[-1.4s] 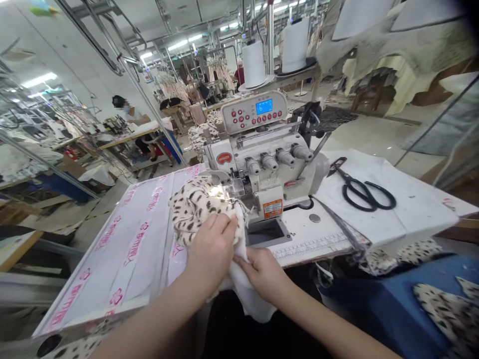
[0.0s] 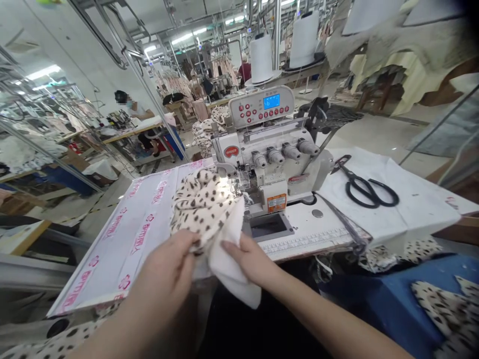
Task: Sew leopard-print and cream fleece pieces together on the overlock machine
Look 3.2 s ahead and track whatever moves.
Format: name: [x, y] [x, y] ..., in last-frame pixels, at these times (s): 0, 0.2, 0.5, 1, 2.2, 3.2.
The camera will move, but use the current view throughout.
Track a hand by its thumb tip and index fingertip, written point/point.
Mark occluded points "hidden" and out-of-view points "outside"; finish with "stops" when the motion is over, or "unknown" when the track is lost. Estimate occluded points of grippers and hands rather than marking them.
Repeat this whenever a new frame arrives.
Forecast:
leopard-print and cream fleece hood with ears: [208, 217] [210, 218] [211, 216] [211, 210] [219, 237] [219, 243]
left hand: [193, 250]/[204, 245] [233, 258]/[238, 246] [235, 259]/[245, 247] [246, 239]/[251, 229] [236, 320]/[241, 316] [240, 346]/[260, 353]
right hand: [224, 241]/[218, 239] [224, 251]/[218, 237] [247, 256]/[241, 255] [248, 238]/[239, 235] [258, 354]/outside [264, 336]/outside

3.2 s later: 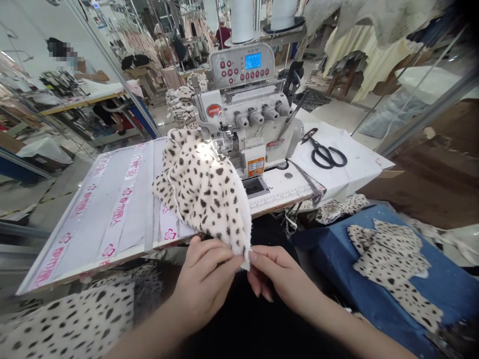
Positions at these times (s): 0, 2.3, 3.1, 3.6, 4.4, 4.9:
leopard-print and cream fleece hood with ears: [205, 193] [195, 183] [185, 156] [185, 153] [176, 150] [167, 145]
left hand: [227, 263]/[243, 261] [171, 190]/[171, 187] unknown
right hand: [246, 252]/[247, 278] [252, 227]/[242, 236] [240, 186]/[230, 190] [233, 173]/[224, 171] [228, 167]/[224, 170] [251, 191]/[248, 188]

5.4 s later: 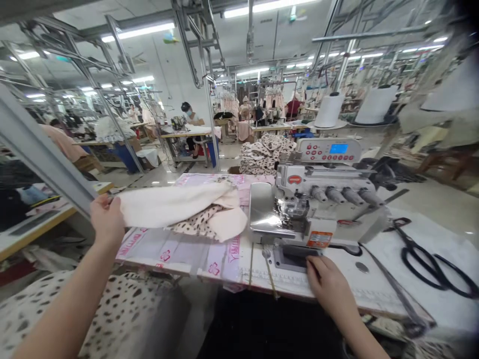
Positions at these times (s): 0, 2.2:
leopard-print and cream fleece hood with ears: [191, 209] [141, 272]
right hand: [308, 264]/[306, 261] [181, 257]/[168, 227]

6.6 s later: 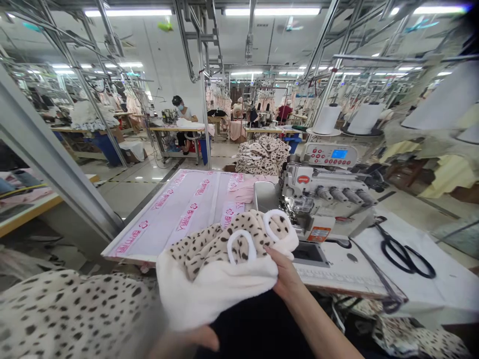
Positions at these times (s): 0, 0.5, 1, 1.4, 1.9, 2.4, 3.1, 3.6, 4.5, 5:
leopard-print and cream fleece hood with ears: [225, 264] [232, 258] [227, 262] [228, 264] [227, 267] [229, 269] [232, 274] [235, 268] [244, 278] [278, 297]
right hand: [263, 246]/[257, 235] [274, 252]/[278, 234] [283, 252]/[280, 239] [282, 254]/[280, 240] [279, 262]/[279, 245] [282, 270]/[278, 257] [281, 269]/[276, 257] [297, 265]/[286, 253] [305, 251]/[291, 245] unknown

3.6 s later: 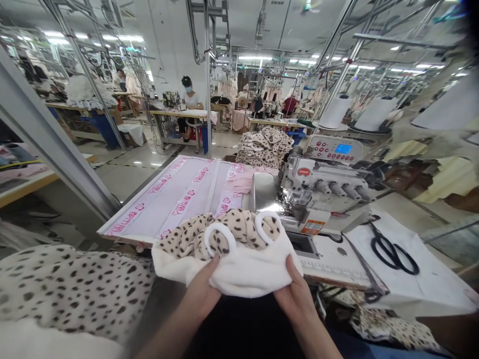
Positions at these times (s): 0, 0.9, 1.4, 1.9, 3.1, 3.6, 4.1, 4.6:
leopard-print and cream fleece hood with ears: [228, 252] [236, 262] [272, 285] [345, 333] [227, 221] [227, 221] [261, 266] [272, 256]
left hand: [218, 255]/[216, 244] [228, 320]/[229, 337] unknown
right hand: [288, 254]/[279, 242] [299, 241]/[285, 235] unknown

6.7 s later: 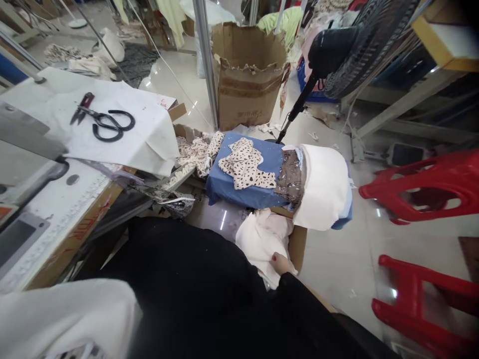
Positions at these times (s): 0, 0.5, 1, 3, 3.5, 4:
plain cream fleece piece: [262, 247] [188, 239] [90, 285] hidden hidden hidden
right hand: [269, 252]/[269, 253] [159, 313]/[166, 303] [155, 286]/[151, 273] unknown

